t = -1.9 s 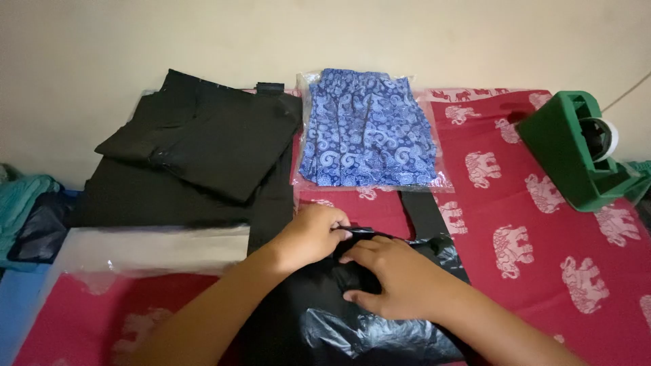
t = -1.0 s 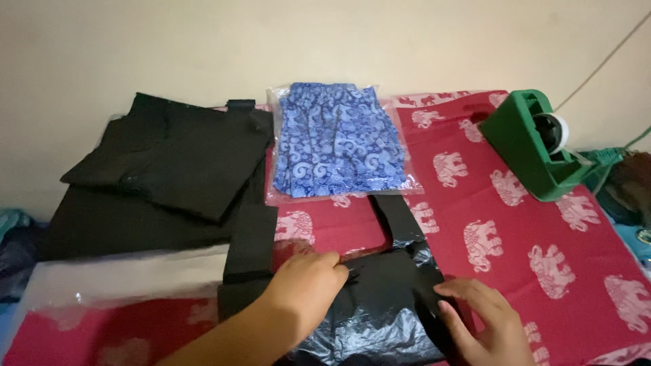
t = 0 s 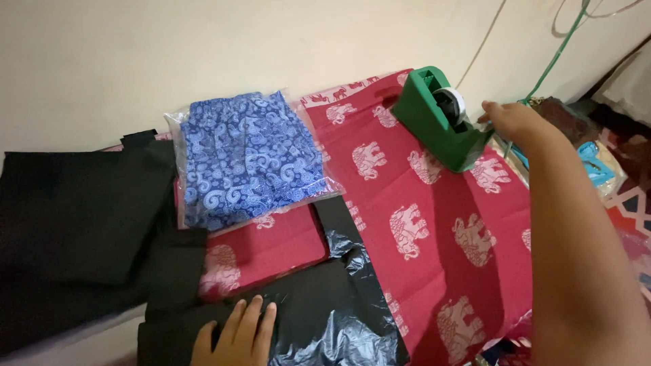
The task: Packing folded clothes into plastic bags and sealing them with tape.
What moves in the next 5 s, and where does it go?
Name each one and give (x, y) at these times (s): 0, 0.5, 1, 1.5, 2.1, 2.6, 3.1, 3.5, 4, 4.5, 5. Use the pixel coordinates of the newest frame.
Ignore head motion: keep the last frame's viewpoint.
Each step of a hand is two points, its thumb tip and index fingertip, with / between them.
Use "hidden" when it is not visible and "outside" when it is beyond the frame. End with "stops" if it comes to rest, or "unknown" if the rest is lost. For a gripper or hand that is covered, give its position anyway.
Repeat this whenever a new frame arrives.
black plastic bag parcel: (280, 320) (283, 319) (279, 316) (281, 314) (283, 315) (278, 317) (282, 310) (301, 304) (280, 273) stops
strip of clear tape: hidden (482, 119) (489, 121) (489, 129) (487, 130) (491, 130) (494, 132) (496, 134) (501, 132) stops
left hand: (262, 333)/(273, 309) (263, 328)/(275, 302) (275, 362)/(277, 302) (279, 358)/(278, 300) (273, 362)/(279, 302) outside/(276, 305) (258, 324)/(273, 300) (256, 314)/(269, 285) (441, 177)/(445, 149) (479, 148)/(485, 130) (479, 146)/(491, 128)
right hand: (487, 106)/(482, 125) (486, 104)/(486, 128) (501, 109)/(507, 130) (504, 122)/(505, 145) (501, 129)/(499, 150) (506, 125)/(503, 146) (510, 133)/(497, 150) (509, 135)/(499, 146) (510, 129)/(501, 148) (506, 136)/(497, 150) (499, 133)/(500, 159)

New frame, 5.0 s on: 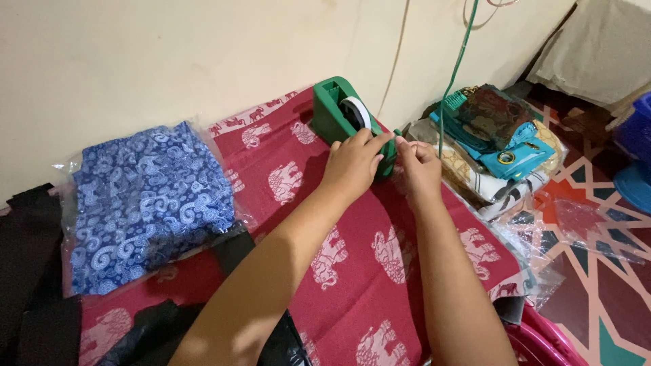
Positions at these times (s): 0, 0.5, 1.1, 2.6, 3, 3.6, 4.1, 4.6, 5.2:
black plastic bag parcel: (168, 333) (168, 333) (168, 333) outside outside outside outside outside outside
strip of clear tape: (396, 139) (391, 143) (386, 150) (393, 166) (393, 165) (345, 166) outside stops
left hand: (381, 157)/(389, 137) (379, 156)/(388, 139) (378, 157)/(385, 140) (165, 323)/(166, 308) (152, 344)/(156, 334) outside outside outside outside
right hand: (395, 142)/(401, 168) (389, 142)/(396, 163) (388, 150)/(393, 170) (407, 147)/(404, 154) (408, 147)/(403, 154) (366, 156)/(366, 145) (166, 360)/(199, 352) (172, 361)/(206, 352) (167, 359)/(204, 347)

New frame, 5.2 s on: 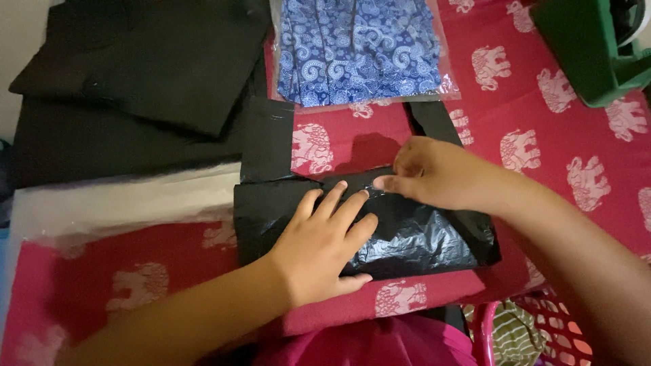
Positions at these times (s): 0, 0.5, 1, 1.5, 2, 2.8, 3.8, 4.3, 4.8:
left hand: (363, 277)/(369, 220) (361, 276)/(371, 220) (360, 274)/(372, 221) (359, 273)/(369, 223) (360, 271)/(370, 220) (360, 276)/(372, 221) (379, 266)/(368, 185) (380, 265)/(369, 185) (365, 269)/(377, 187)
right hand: (381, 186)/(407, 191) (380, 186)/(408, 192) (377, 189)/(406, 194) (374, 193)/(406, 198) (376, 194)/(416, 191) (416, 208)/(415, 173) (386, 262)/(394, 181) (386, 261)/(393, 180) (374, 265)/(403, 193)

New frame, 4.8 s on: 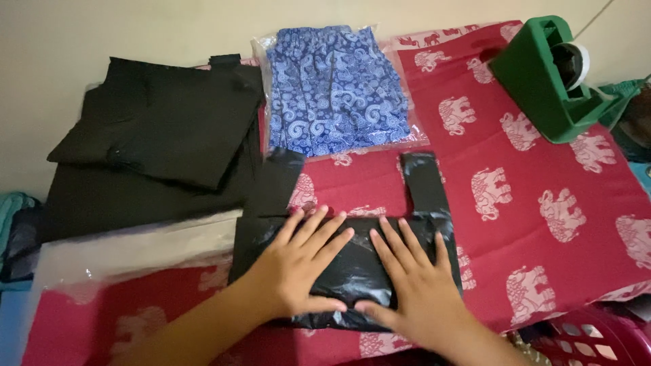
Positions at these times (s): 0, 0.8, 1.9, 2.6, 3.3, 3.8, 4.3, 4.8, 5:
black plastic bag parcel: (348, 269) (337, 267) (305, 275) (299, 274) (303, 277) (304, 276) (305, 273) (306, 263) (306, 262)
left hand: (344, 308)/(349, 231) outside/(354, 356) outside outside outside outside outside outside outside/(273, 364)
right hand: (357, 306)/(377, 235) (436, 361)/(410, 295) outside outside outside/(353, 359) outside outside (381, 351)/(377, 335) (378, 347)/(374, 336)

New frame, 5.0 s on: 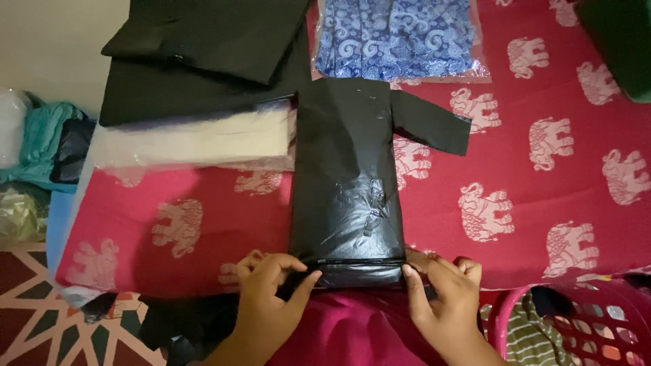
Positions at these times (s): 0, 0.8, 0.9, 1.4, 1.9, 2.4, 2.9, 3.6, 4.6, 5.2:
black plastic bag parcel: (346, 183) (345, 184) (345, 184) (350, 170) (348, 169) (349, 170) (345, 166) stops
left hand: (316, 281)/(303, 270) (291, 271)/(269, 253) (291, 270)/(268, 253) (298, 245)/(291, 243) (297, 241)/(289, 241) (328, 287)/(332, 288) (358, 267)/(366, 241) (368, 289)/(368, 243) (370, 288)/(378, 244) (368, 286)/(379, 243)
right hand: (407, 273)/(405, 262) (409, 268)/(408, 260) (410, 266)/(409, 260) (415, 246)/(415, 242) (413, 247)/(414, 242) (410, 247)/(416, 244) (410, 240)/(417, 235) (420, 246)/(422, 231) (423, 227)/(425, 229) (424, 225)/(427, 225)

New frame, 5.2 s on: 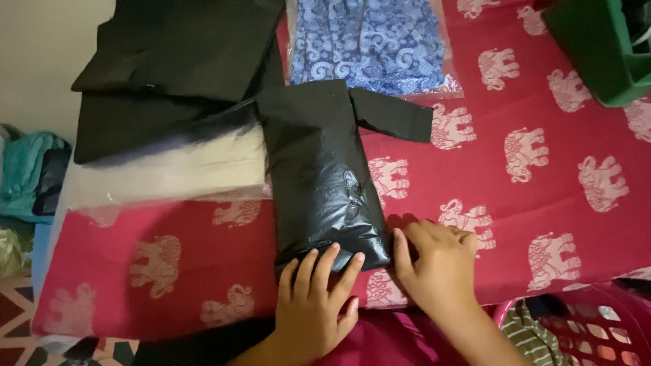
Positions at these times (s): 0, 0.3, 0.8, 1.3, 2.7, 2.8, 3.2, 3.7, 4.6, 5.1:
black plastic bag parcel: (321, 178) (316, 178) (321, 182) (317, 189) (314, 188) (315, 187) (313, 185) (313, 191) (309, 188) (322, 151)
left hand: (353, 299)/(359, 255) (348, 302)/(355, 254) (356, 302)/(359, 260) (346, 275)/(351, 265) (344, 275)/(351, 266) (363, 300)/(352, 265) (361, 300)/(349, 264) (338, 279)/(350, 269) (333, 277)/(332, 275) outside
right hand: (403, 233)/(405, 233) (545, 178)/(549, 177) outside outside outside outside outside outside outside outside/(650, 97)

